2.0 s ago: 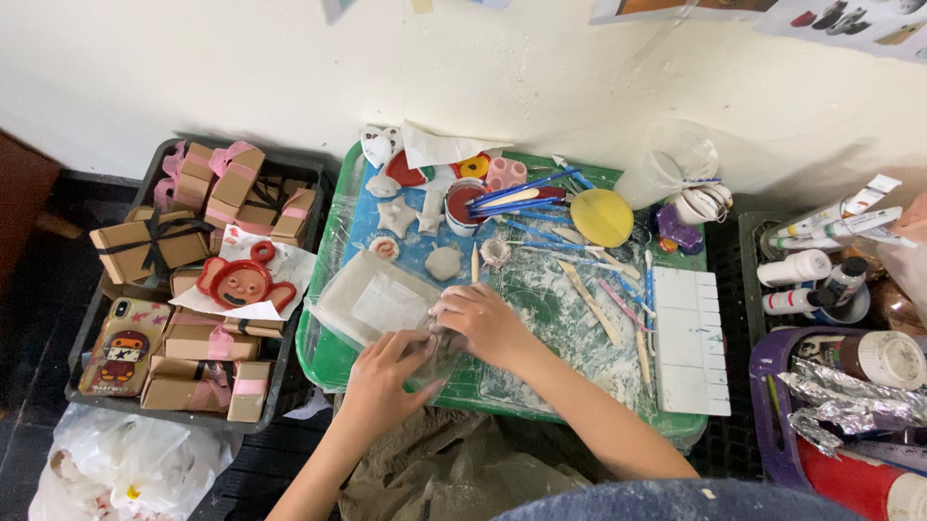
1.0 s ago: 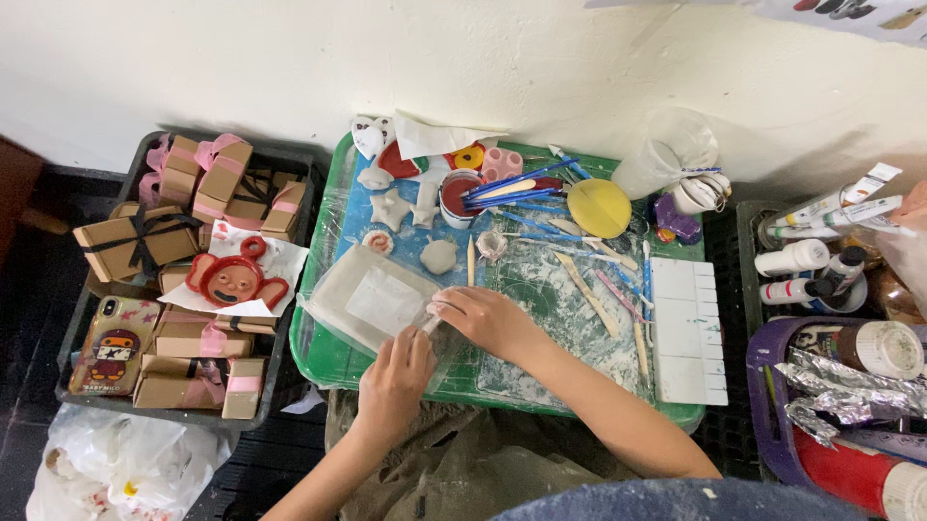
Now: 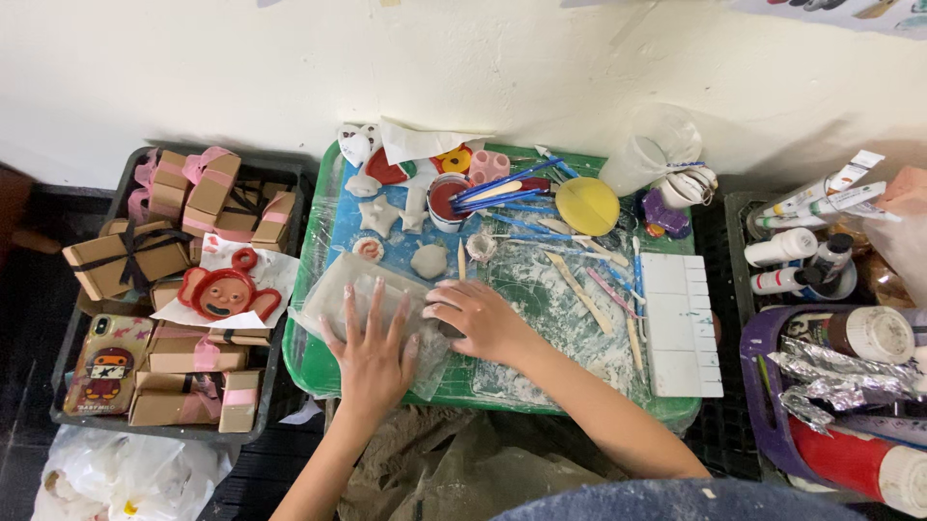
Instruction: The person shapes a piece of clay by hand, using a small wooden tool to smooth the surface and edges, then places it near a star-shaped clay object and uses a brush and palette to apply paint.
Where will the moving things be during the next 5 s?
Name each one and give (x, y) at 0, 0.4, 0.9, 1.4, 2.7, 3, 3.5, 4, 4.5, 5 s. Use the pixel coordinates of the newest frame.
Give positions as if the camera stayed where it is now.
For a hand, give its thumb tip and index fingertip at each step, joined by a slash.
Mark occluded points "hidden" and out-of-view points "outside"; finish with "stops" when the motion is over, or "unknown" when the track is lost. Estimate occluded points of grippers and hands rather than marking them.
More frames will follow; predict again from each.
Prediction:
wide wooden sculpting tool: (581, 292) (581, 292) (573, 277) (584, 338) (536, 244) stops
slim wooden sculpting tool: (633, 337) (633, 337) (633, 337) (633, 337) (617, 326) (595, 316) (591, 319) (543, 231) stops
pink sculpting tool: (611, 292) (611, 292) (611, 292) (611, 292) (611, 292) (611, 292) (611, 292) (605, 282) (599, 273) (594, 265)
left hand: (413, 335)/(401, 295) (410, 342)/(410, 304) (450, 353)/(447, 314) (514, 360)/(504, 317) (548, 302)/(548, 270) (561, 304)/(563, 275) (547, 298)/(541, 297) (447, 294)/(439, 281) (456, 307)/(457, 278) (391, 279)/(381, 257)
right hand: (453, 340)/(432, 315) (441, 327)/(434, 315) (565, 295)/(567, 275) (593, 359)/(589, 336) (609, 333)/(617, 308) (600, 334)/(601, 304) (600, 331)/(595, 313) (556, 238)/(553, 222) (599, 269)/(600, 228) (594, 277)/(598, 260)

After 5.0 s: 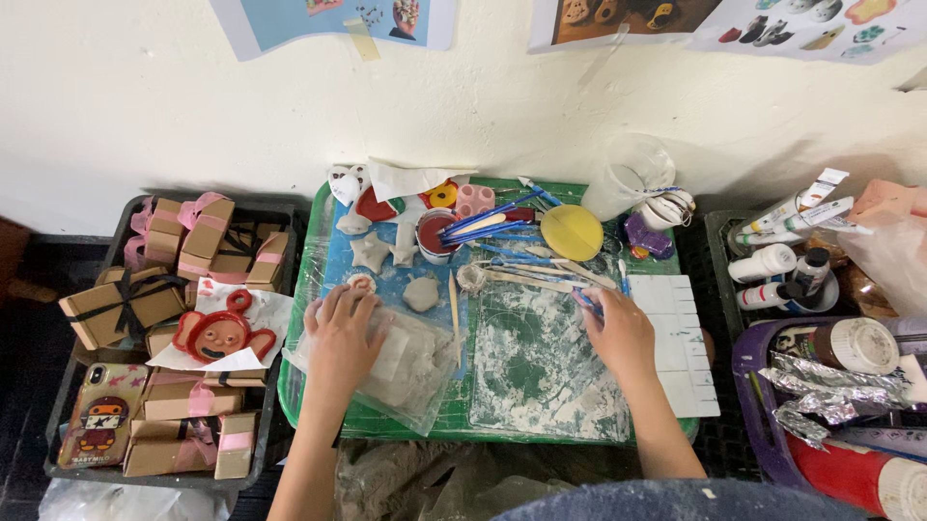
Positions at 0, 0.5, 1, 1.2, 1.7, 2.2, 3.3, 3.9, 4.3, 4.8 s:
gray clay star: (369, 252) (369, 252) (370, 252) (362, 258) (506, 338) (547, 351) (539, 373) stops
left hand: (387, 323)/(377, 302) (368, 304)/(350, 292) (384, 272)/(341, 240) (375, 275)/(329, 244) (495, 367)/(467, 310) (537, 375)/(524, 321) (511, 387)/(504, 344) (391, 351)/(388, 349) (408, 359)/(411, 356) (394, 340)/(394, 338)
right hand: (586, 312)/(589, 296) (579, 303)/(587, 288) (569, 336)/(579, 317) (575, 345)/(583, 323) (559, 355)/(524, 341) (563, 368)/(561, 350) (599, 369)/(592, 375) (522, 315)/(509, 309) (475, 379)/(482, 386) (596, 309)/(592, 309)

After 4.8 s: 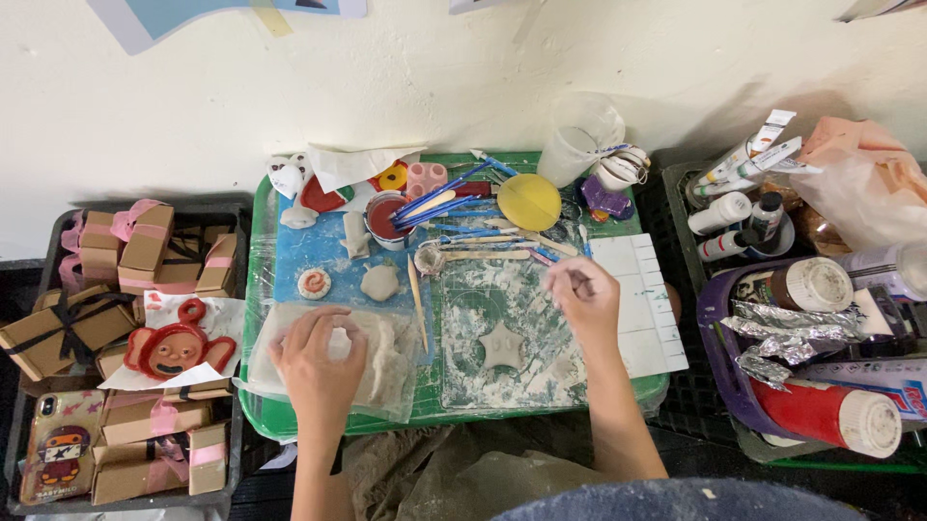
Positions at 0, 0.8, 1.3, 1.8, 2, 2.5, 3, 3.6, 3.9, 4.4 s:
left hand: (349, 329)/(348, 327) (491, 382)/(483, 366) (487, 381)/(480, 366) (564, 337)/(574, 315) (577, 312)/(589, 290) (596, 307)/(595, 284) (596, 335)/(596, 284) (584, 295)/(588, 272) (588, 316)/(601, 285) (590, 325)/(608, 297)
right hand: (554, 272)/(550, 273) (520, 368)/(524, 335) (545, 362)/(554, 328) (613, 343)/(648, 303) (616, 339)/(650, 307) (603, 325)/(639, 301) (611, 314)/(630, 292) (603, 303)/(635, 284) (612, 297)/(636, 284) (614, 310)/(630, 284)

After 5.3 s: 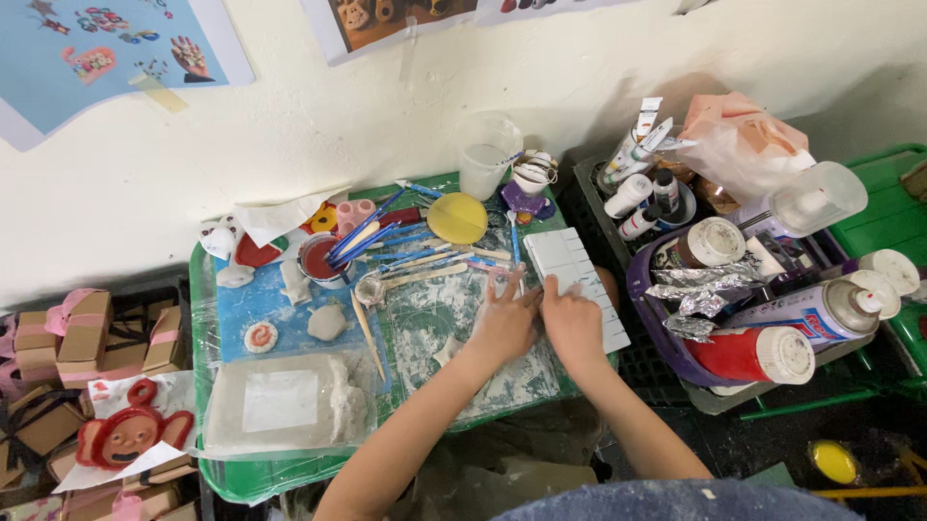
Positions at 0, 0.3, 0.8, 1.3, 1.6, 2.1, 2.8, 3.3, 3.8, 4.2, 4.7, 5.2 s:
white folding paint palette: (575, 292) (575, 293) (576, 294) (574, 300) (595, 300) (596, 300) (602, 295) stops
left hand: (531, 328)/(536, 295) (529, 329)/(533, 294) (527, 329)/(533, 294) (529, 326)/(531, 296) (530, 324)/(531, 298) (529, 326)/(531, 297) (454, 350)/(449, 351) (462, 380)/(460, 332) (387, 358)/(393, 312) (414, 361)/(410, 323) (411, 352)/(411, 312) (422, 370)/(422, 340)
right hand: (557, 302)/(557, 283) (552, 303)/(554, 287) (552, 304)/(552, 293) (581, 290)/(593, 286) (630, 275)/(642, 264) (650, 267)/(653, 259) (551, 357)/(536, 337) (466, 351)/(407, 344) (451, 375)/(385, 379) (426, 396)/(398, 360) (407, 387)/(392, 379) (568, 305)/(569, 301)

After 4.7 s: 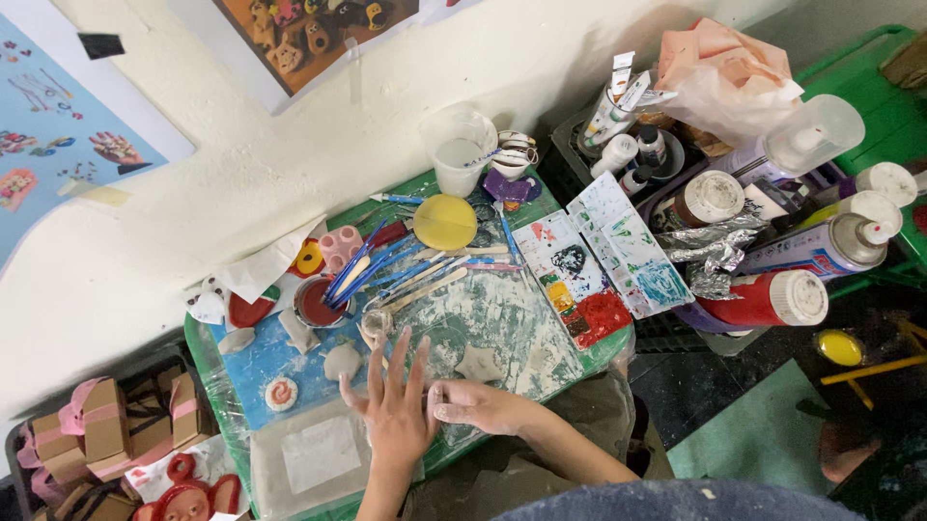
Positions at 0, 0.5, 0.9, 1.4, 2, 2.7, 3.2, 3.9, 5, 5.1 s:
left hand: (431, 379)/(420, 339) (446, 391)/(439, 363) (478, 366)/(479, 350) (483, 350)/(482, 336) (450, 358)/(445, 350) (467, 356)/(462, 346) (471, 360)/(470, 343) (459, 349)/(469, 332) (453, 405)/(456, 392) (445, 415)/(446, 406)
right hand: (435, 407)/(418, 400) (571, 285)/(570, 280) (544, 286)/(542, 282) (546, 285)/(544, 283) (562, 274)/(551, 265) (547, 279)/(536, 271) (541, 280)/(536, 279) (614, 284)/(594, 272) (520, 384)/(511, 397) (536, 378)/(560, 389)

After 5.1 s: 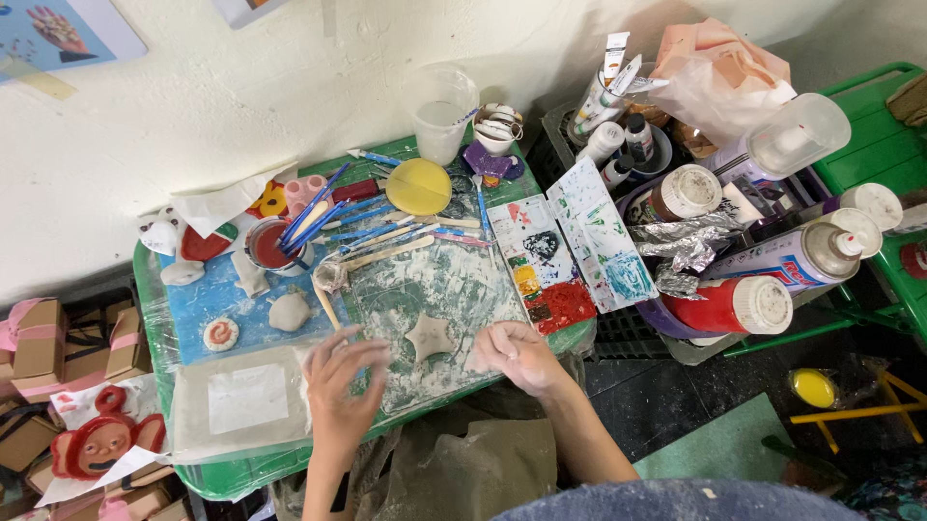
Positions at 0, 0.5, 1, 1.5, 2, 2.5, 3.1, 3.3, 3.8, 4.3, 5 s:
left hand: (386, 362)/(387, 353) (413, 366)/(417, 360) (430, 358)/(425, 323) (320, 367)/(321, 352) (374, 358)/(372, 350) (388, 354)/(387, 344) (396, 356)/(397, 344) (396, 356)/(397, 344) (387, 356)/(388, 345) (397, 353)/(400, 341) (304, 377)/(301, 362)
right hand: (487, 342)/(508, 355) (455, 347)/(443, 360) (484, 336)/(413, 352) (492, 343)/(466, 329) (549, 293)/(541, 284) (546, 290)/(532, 271) (546, 291)/(530, 272) (546, 288)/(531, 273) (547, 287)/(532, 276) (549, 286)/(531, 276) (445, 296)/(441, 290)

